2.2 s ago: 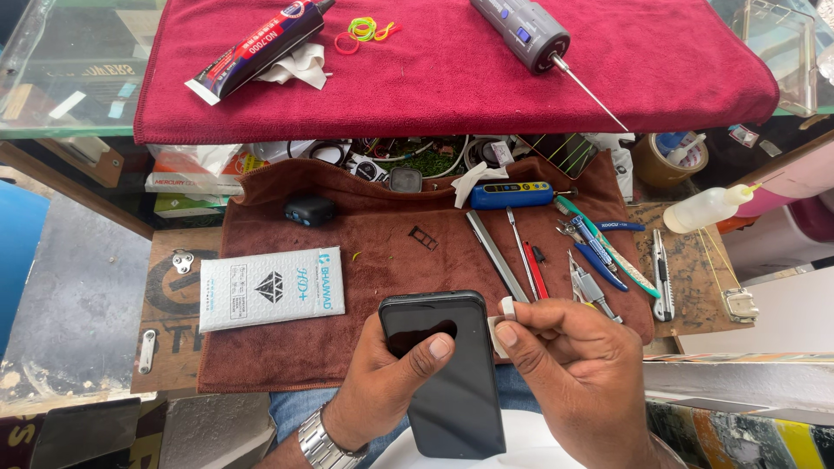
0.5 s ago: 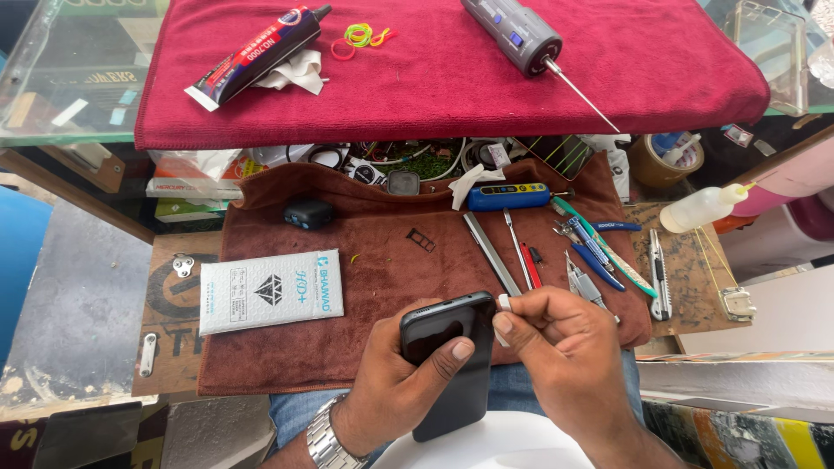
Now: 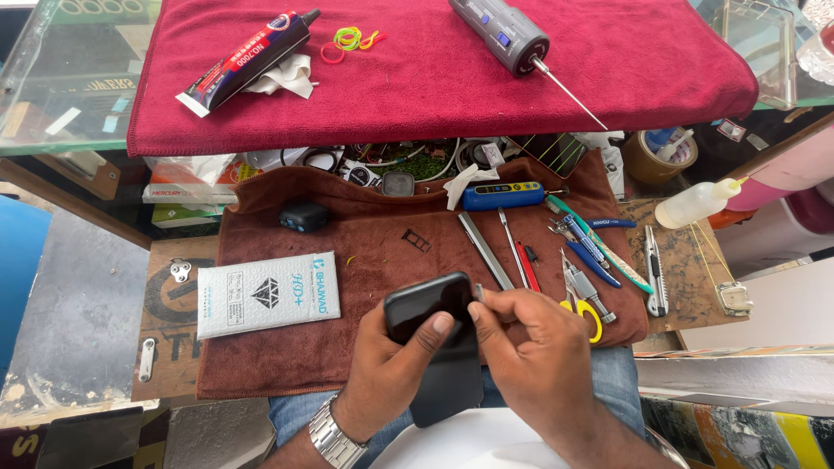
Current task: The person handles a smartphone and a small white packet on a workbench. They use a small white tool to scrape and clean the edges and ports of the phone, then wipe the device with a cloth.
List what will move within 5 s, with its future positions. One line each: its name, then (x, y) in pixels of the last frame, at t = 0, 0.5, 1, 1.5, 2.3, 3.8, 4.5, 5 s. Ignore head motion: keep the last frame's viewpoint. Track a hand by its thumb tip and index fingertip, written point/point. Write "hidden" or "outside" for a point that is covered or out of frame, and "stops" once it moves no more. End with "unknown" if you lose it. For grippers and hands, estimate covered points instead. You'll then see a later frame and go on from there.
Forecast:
black smartphone: (438, 347) (417, 334) (418, 335) (412, 336) (421, 342) (428, 328) (429, 329) (410, 316)
small flat white-tipped pry tool: (477, 298) (463, 316) (465, 315) (465, 320) (475, 289) (469, 302) (472, 303) (494, 289)
left hand: (444, 320)/(451, 317) (420, 312)/(426, 309) (425, 315)/(430, 304) (403, 300)/(419, 300) (430, 331)/(439, 322) (455, 346)/(446, 328) (455, 343)/(448, 332) (430, 317)/(420, 299)
right hand: (478, 313)/(481, 305) (462, 329)/(466, 323) (459, 326)/(463, 326) (462, 322)/(459, 321) (488, 298)/(471, 282) (495, 326)/(479, 297) (480, 311)/(479, 306) (497, 287)/(489, 259)

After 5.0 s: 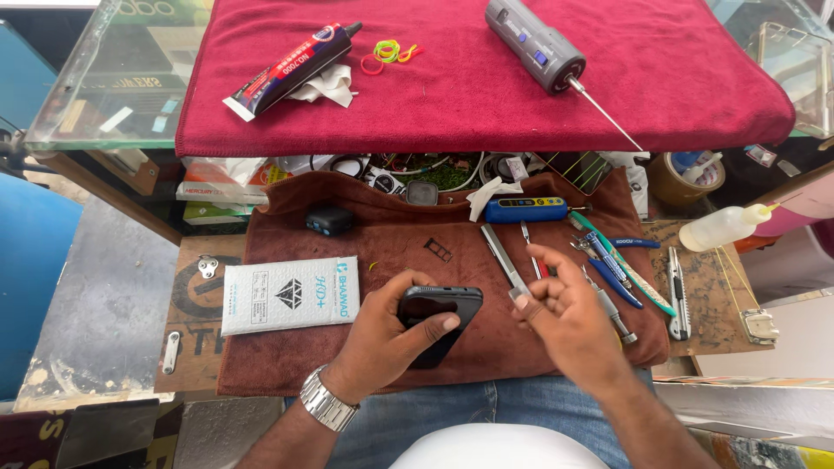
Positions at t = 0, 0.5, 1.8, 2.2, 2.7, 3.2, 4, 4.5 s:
black smartphone: (437, 322) (454, 310) (425, 314) (413, 296) (414, 294) (417, 282) (448, 333) (455, 325)
small flat white-tipped pry tool: (519, 300) (504, 302) hidden hidden hidden hidden (509, 296) (486, 308)
left hand: (457, 323)/(446, 305) (473, 348)/(437, 258) (447, 352)/(398, 274) (422, 329)/(394, 258) (423, 327)/(395, 258) (450, 321)/(403, 239) (482, 376)/(452, 299) (499, 370)/(459, 299)
right hand: (522, 298)/(514, 270) (491, 326)/(476, 309) (442, 133)/(442, 104) (430, 108)/(429, 81) (432, 105)/(432, 78) (432, 103)/(432, 78) (516, 317)/(500, 308) (497, 320)/(491, 310)

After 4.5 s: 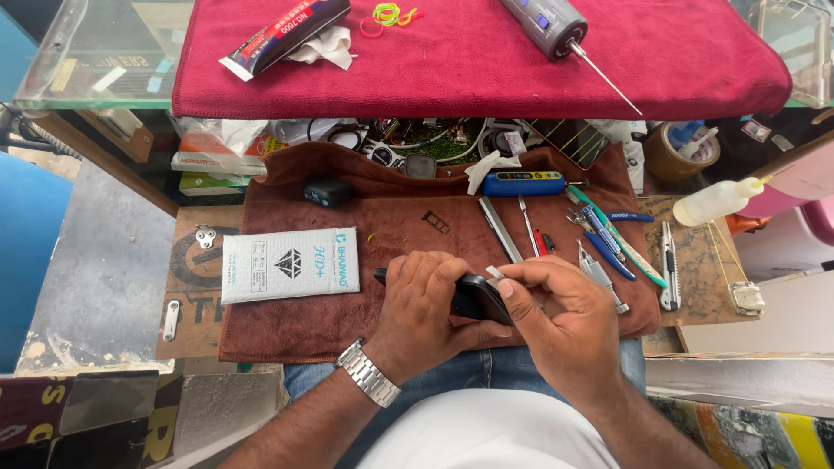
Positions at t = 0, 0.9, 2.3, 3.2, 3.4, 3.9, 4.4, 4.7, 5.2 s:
black smartphone: (463, 296) (449, 288) (468, 298) (422, 273) (422, 268) (430, 289) (422, 297) (403, 324) (414, 331)
small flat white-tipped pry tool: (495, 278) (489, 279) (539, 282) (520, 310) (557, 286) (568, 295) (567, 290) (559, 296) (552, 306)
left hand: (505, 339)/(468, 269) (494, 304)/(469, 266) (498, 326)/(479, 270) (421, 266)/(414, 256) (408, 272)/(412, 255) (421, 289)/(436, 244) (432, 303)/(441, 259) (439, 332)/(441, 282) (457, 340)/(464, 295)
right hand: (507, 288)/(500, 280) (491, 287)/(498, 284) (546, 273)/(541, 250) (519, 314)/(505, 280) (568, 297)/(576, 254) (582, 310)/(577, 282) (576, 308)/(576, 285) (568, 308)/(573, 297) (555, 320)/(569, 315)

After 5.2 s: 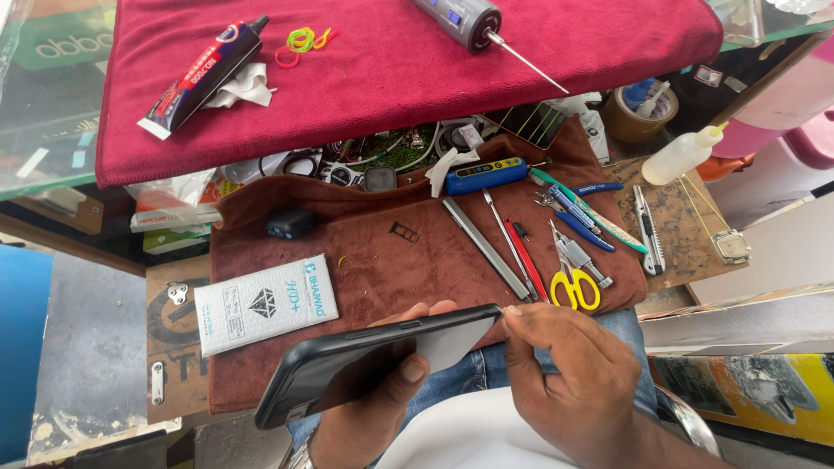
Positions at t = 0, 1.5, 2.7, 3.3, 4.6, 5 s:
black smartphone: (374, 361) (392, 327) (410, 352) (397, 330) (408, 295) (404, 293)
small flat white-tipped pry tool: (503, 310) (473, 330) (486, 348) (462, 271) hidden hidden
left hand: (416, 362)/(422, 311) (415, 351)/(417, 321) (445, 380)/(447, 361) (376, 294)/(410, 288) (437, 340)/(379, 248) (435, 343)/(373, 251)
right hand: (509, 323)/(519, 316) (481, 341)/(480, 318) (488, 357)/(498, 344) (469, 288)/(477, 268) (461, 376)/(439, 279) (467, 373)/(448, 275)

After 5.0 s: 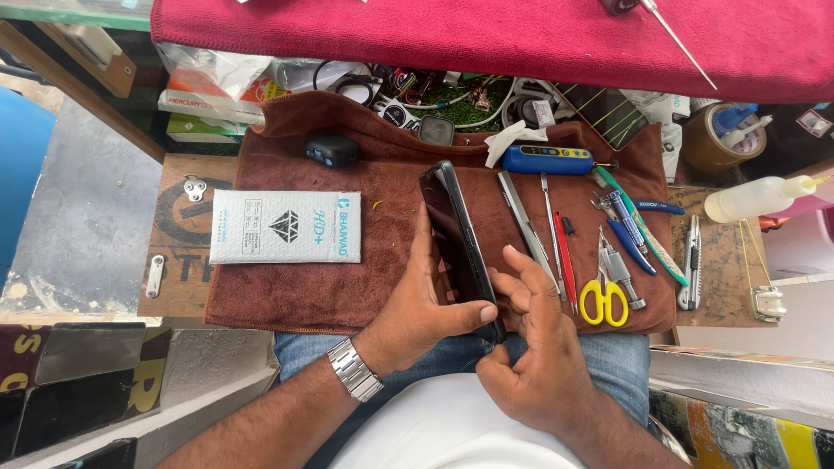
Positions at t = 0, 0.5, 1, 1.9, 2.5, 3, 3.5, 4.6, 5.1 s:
black smartphone: (461, 251) (464, 258) (466, 261) (435, 252) (458, 251) (495, 259) (502, 263) (457, 257) (462, 257)
left hand: (489, 314)/(432, 198) (490, 319)/(429, 208) (484, 328)/(426, 205) (450, 281)/(458, 237) (469, 308)/(424, 192) (475, 343)/(452, 196) (484, 345)/(468, 207) (464, 322)/(459, 206) (475, 318)/(475, 239)
right hand: (504, 352)/(519, 246) (503, 352)/(512, 265) (501, 345)/(512, 275) (483, 316)/(468, 265) (492, 344)/(487, 260) (508, 299)/(525, 213) (523, 295)/(531, 222) (477, 346)/(476, 258) (478, 356)/(476, 269)

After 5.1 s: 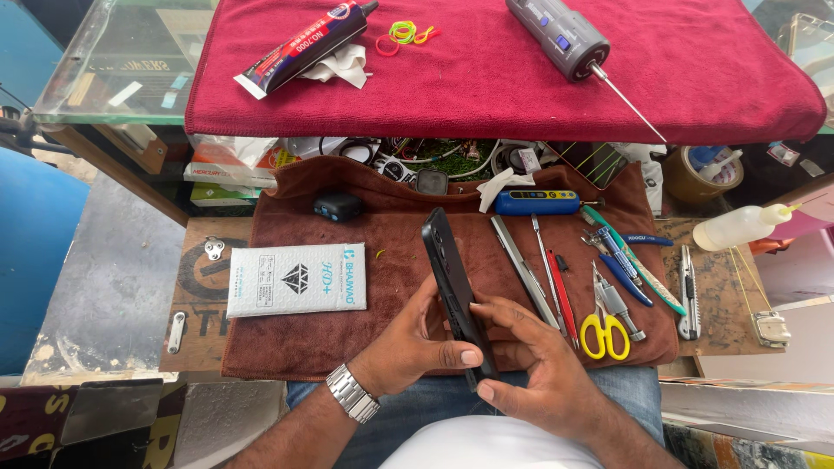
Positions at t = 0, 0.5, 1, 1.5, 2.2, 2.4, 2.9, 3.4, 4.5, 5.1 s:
black smartphone: (459, 298) (487, 297) (438, 278) (438, 277) (429, 273) (429, 272) (430, 271) (435, 278) (462, 292) (458, 302)
left hand: (472, 354)/(470, 280) (452, 323)/(459, 258) (410, 268)/(382, 229) (411, 256)/(383, 238) (412, 257)/(382, 242) (414, 257)/(383, 242) (415, 259)/(384, 241) (414, 258)/(385, 239) (479, 304)/(461, 265) (448, 290)/(443, 289)
right hand: (478, 389)/(473, 308) (523, 318)/(505, 299) (470, 314)/(466, 291) (507, 317)/(473, 289) (489, 308)/(470, 298) (485, 309)/(466, 294) (481, 308)/(433, 247) (491, 313)/(436, 232) (547, 280)/(550, 268) (557, 280)/(543, 268)

